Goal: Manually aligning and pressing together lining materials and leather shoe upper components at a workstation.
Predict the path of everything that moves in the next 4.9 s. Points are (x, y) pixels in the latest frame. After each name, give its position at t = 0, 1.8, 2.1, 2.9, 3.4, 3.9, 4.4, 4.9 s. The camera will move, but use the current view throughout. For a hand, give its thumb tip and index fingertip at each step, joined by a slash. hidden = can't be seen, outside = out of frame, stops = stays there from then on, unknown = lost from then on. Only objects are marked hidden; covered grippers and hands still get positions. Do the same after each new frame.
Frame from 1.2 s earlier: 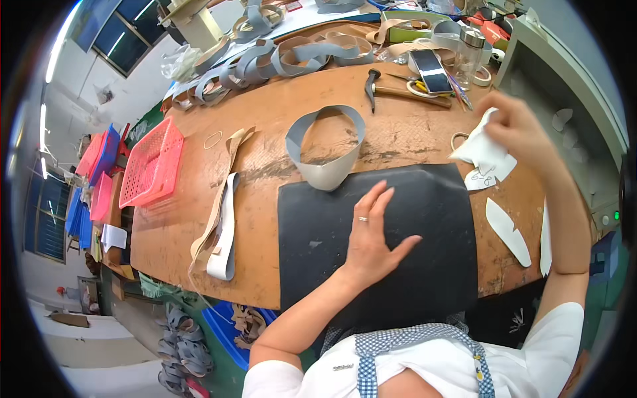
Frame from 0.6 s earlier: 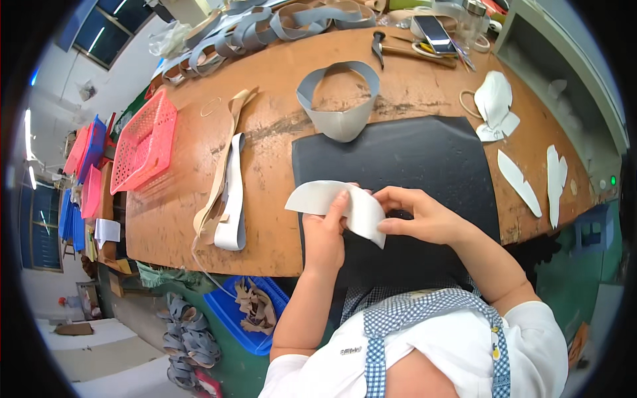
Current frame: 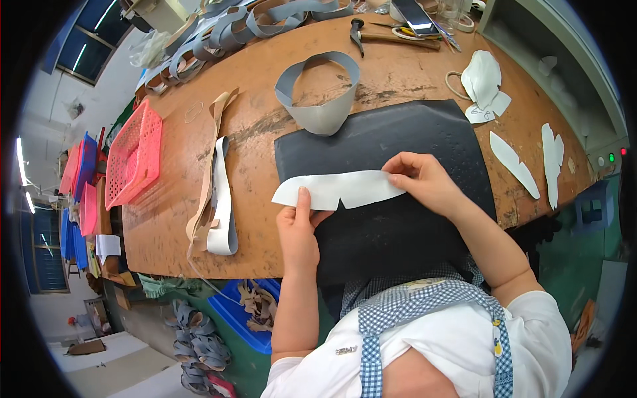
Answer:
white notched reinforcement piece: (340, 188) (416, 170) (409, 178) (379, 189) (356, 196) (349, 192) (347, 196) (346, 203)
grey leather shoe upper loop: (317, 96) (274, 93) (313, 177) (309, 184) (305, 184) (301, 184) stops
left hand: (303, 189)/(318, 186) (258, 90)/(266, 73) (351, 185)/(353, 176) (351, 202)/(357, 188) (345, 213)/(341, 195) (336, 217)/(330, 197) (339, 219)/(334, 197) (347, 221)/(343, 199)
right hand: (389, 180)/(386, 169) (414, 181)/(413, 151) (406, 188)/(407, 159) (376, 201)/(379, 176) (365, 194)/(368, 183) (357, 192)/(358, 182) (354, 197)/(356, 185) (351, 197)/(353, 181)

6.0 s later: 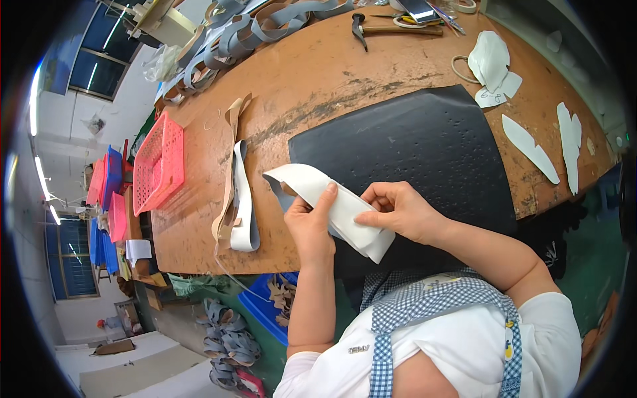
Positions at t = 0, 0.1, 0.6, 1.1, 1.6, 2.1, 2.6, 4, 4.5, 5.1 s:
white notched reinforcement piece: (348, 219) (344, 216) (364, 198) (362, 208) (364, 194) (376, 208) (384, 208) (371, 207) (377, 204) (371, 192)
grey leather shoe upper loop: (318, 204) (319, 203) (324, 186) (324, 190) (352, 153) (364, 160) (361, 163) (368, 162) (372, 161) (366, 160)
left hand: (328, 186)/(325, 183) (318, 179)/(318, 177) (353, 190)/(353, 186) (357, 221)/(353, 200) (349, 207)/(342, 205) (359, 203)/(350, 202) (384, 229)/(375, 219) (364, 187)/(359, 184) (346, 181)/(342, 172) (332, 163)/(349, 161)
right hand: (357, 223)/(361, 214) (359, 222)/(362, 216) (369, 195)/(370, 195) (377, 198)/(351, 170) (387, 214)/(375, 187) (381, 182)/(373, 195) (371, 172)/(366, 187) (381, 219)/(371, 206) (384, 214)/(374, 199) (387, 200)/(390, 201)

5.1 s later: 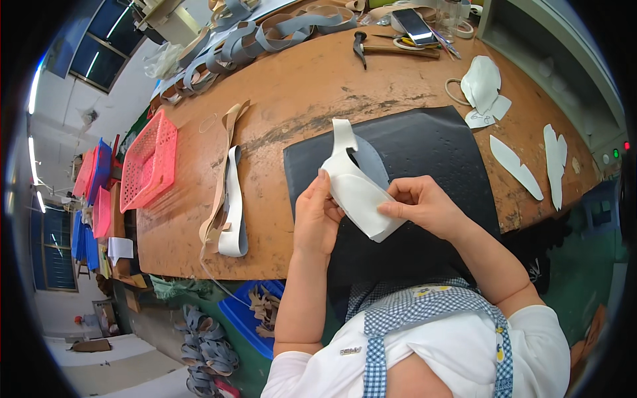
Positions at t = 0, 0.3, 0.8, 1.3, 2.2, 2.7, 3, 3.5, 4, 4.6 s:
white notched reinforcement piece: (364, 203) (358, 194) (361, 188) (353, 185) (338, 189) (342, 232) hidden hidden hidden hidden
grey leather shoe upper loop: (358, 173) (355, 173) (360, 166) (356, 166) (285, 203) (347, 266) (307, 165) (339, 177) stops
beige lining strip: (219, 177) (219, 177) (219, 177) (219, 177) (219, 177) (219, 177) (219, 177) (219, 177) (232, 177) (228, 194)
left hand: (327, 172)/(343, 172) (333, 168)/(346, 169) (374, 214)/(368, 195) (355, 203)/(353, 195) (358, 212)/(353, 191) (343, 265)/(366, 219) (280, 188)/(263, 155) (224, 192)/(218, 190) (235, 196)/(228, 199) (206, 193)/(206, 190)
right hand: (380, 211)/(382, 212) (379, 199)/(384, 204) (378, 182)/(383, 192) (377, 169)/(376, 186) (388, 184)/(381, 196) (454, 217)/(421, 243) (414, 108)/(402, 92) (440, 95)/(422, 77) (435, 123)/(421, 106) (395, 172)/(377, 164)

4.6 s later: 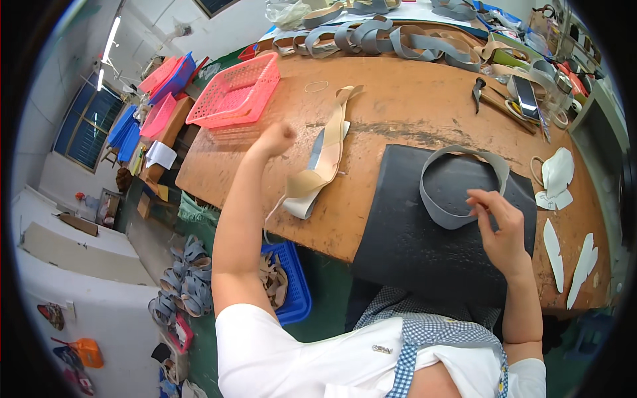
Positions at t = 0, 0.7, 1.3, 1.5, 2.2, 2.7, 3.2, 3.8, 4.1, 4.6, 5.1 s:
grey leather shoe upper loop: (464, 187) (464, 187) (464, 187) (464, 187) (464, 187) (464, 187) (464, 187) (464, 187) (464, 187) (464, 187) (478, 160)
beige lining strip: (329, 154) (329, 154) (337, 147) (317, 140) (395, 118) (413, 177) (487, 187) (402, 193) (413, 196) (561, 211) (509, 261)
beige lining strip: hidden hidden hidden (338, 127) (338, 127) (338, 127) (323, 124) (333, 121) stops
grey and white folded shoe upper: (311, 179) (311, 179) (311, 179) (311, 179) (311, 179) (311, 179) (328, 167) stops
thin pale tie string: (273, 213) (313, 319) hidden hidden hidden hidden hidden hidden hidden hidden hidden
left hand: (302, 141)/(303, 139) (309, 358)/(313, 355) (303, 175)/(298, 168) (304, 135)/(303, 129) (385, 97)/(387, 102) (377, 200)/(376, 186) (344, 130)/(335, 121) (390, 191)/(391, 182) (407, 190)/(406, 183) (435, 204)/(444, 180) (463, 187)/(462, 175)
right hand: (484, 206)/(477, 192) (468, 220)/(460, 209) (440, 241)/(433, 231) (443, 238)/(437, 228) (429, 166)/(392, 178) (427, 158)/(416, 159) (517, 186)/(508, 170) (422, 188)/(419, 188) (432, 195)/(417, 197) (560, 244)/(565, 203) (521, 255)/(511, 248)

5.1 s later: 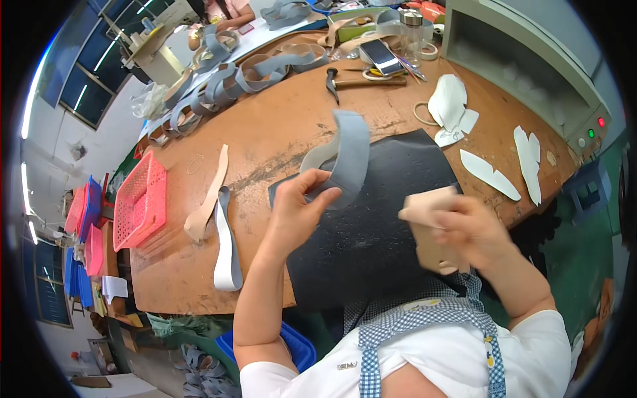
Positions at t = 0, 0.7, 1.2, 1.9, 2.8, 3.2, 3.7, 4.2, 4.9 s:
grey leather shoe upper loop: (336, 162) (328, 211) (326, 218) (325, 218) (327, 218) (329, 222) (332, 227) (327, 239) (320, 248)
beige lining strip: (433, 224) (337, 213) (332, 213) (328, 214) (353, 232) (349, 230) (365, 247) (358, 244) (343, 221)
left hand: (340, 194)/(334, 183) (339, 247)/(333, 237) (336, 242)/(326, 225) (332, 242)/(326, 229) (345, 257)/(341, 247) (344, 253)/(340, 247) (341, 262)/(336, 253) (343, 262)/(341, 257) (348, 256)/(349, 253)
right hand: (437, 218)/(424, 215) (355, 220)/(342, 212) (354, 230)/(344, 221) (352, 234)/(342, 220) (353, 222)/(346, 211) (346, 234)/(342, 218) (356, 220)/(351, 208) (354, 222)/(348, 207) (351, 221)/(344, 212)

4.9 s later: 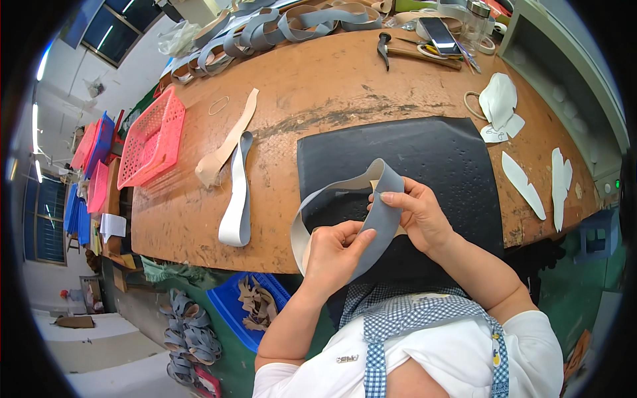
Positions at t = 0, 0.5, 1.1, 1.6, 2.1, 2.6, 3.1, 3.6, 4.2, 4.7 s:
grey leather shoe upper loop: (350, 219) (320, 140) (356, 164) (331, 189) (334, 190) (335, 196) (331, 199) (330, 204) (322, 203) (329, 201)
beige lining strip: (376, 194) (327, 196) (380, 158) (360, 175) (354, 174) (355, 184) (350, 187) (345, 192) (346, 198) (352, 197)
left hand: (373, 233)/(373, 229) (311, 209)/(305, 201) (352, 215)/(346, 205) (329, 196)/(337, 168) (329, 215)/(318, 193) (327, 227)/(324, 211) (334, 227)/(325, 212) (340, 243)/(338, 226) (337, 243)/(329, 223) (341, 234)/(333, 219)
right hand: (386, 195)/(379, 184) (359, 70)/(344, 72) (374, 212)/(370, 178) (369, 237)/(368, 219) (362, 233)/(364, 217) (358, 243)/(363, 230) (353, 248)/(366, 236) (352, 255)/(364, 242) (354, 258)/(360, 248) (355, 251)/(365, 247)

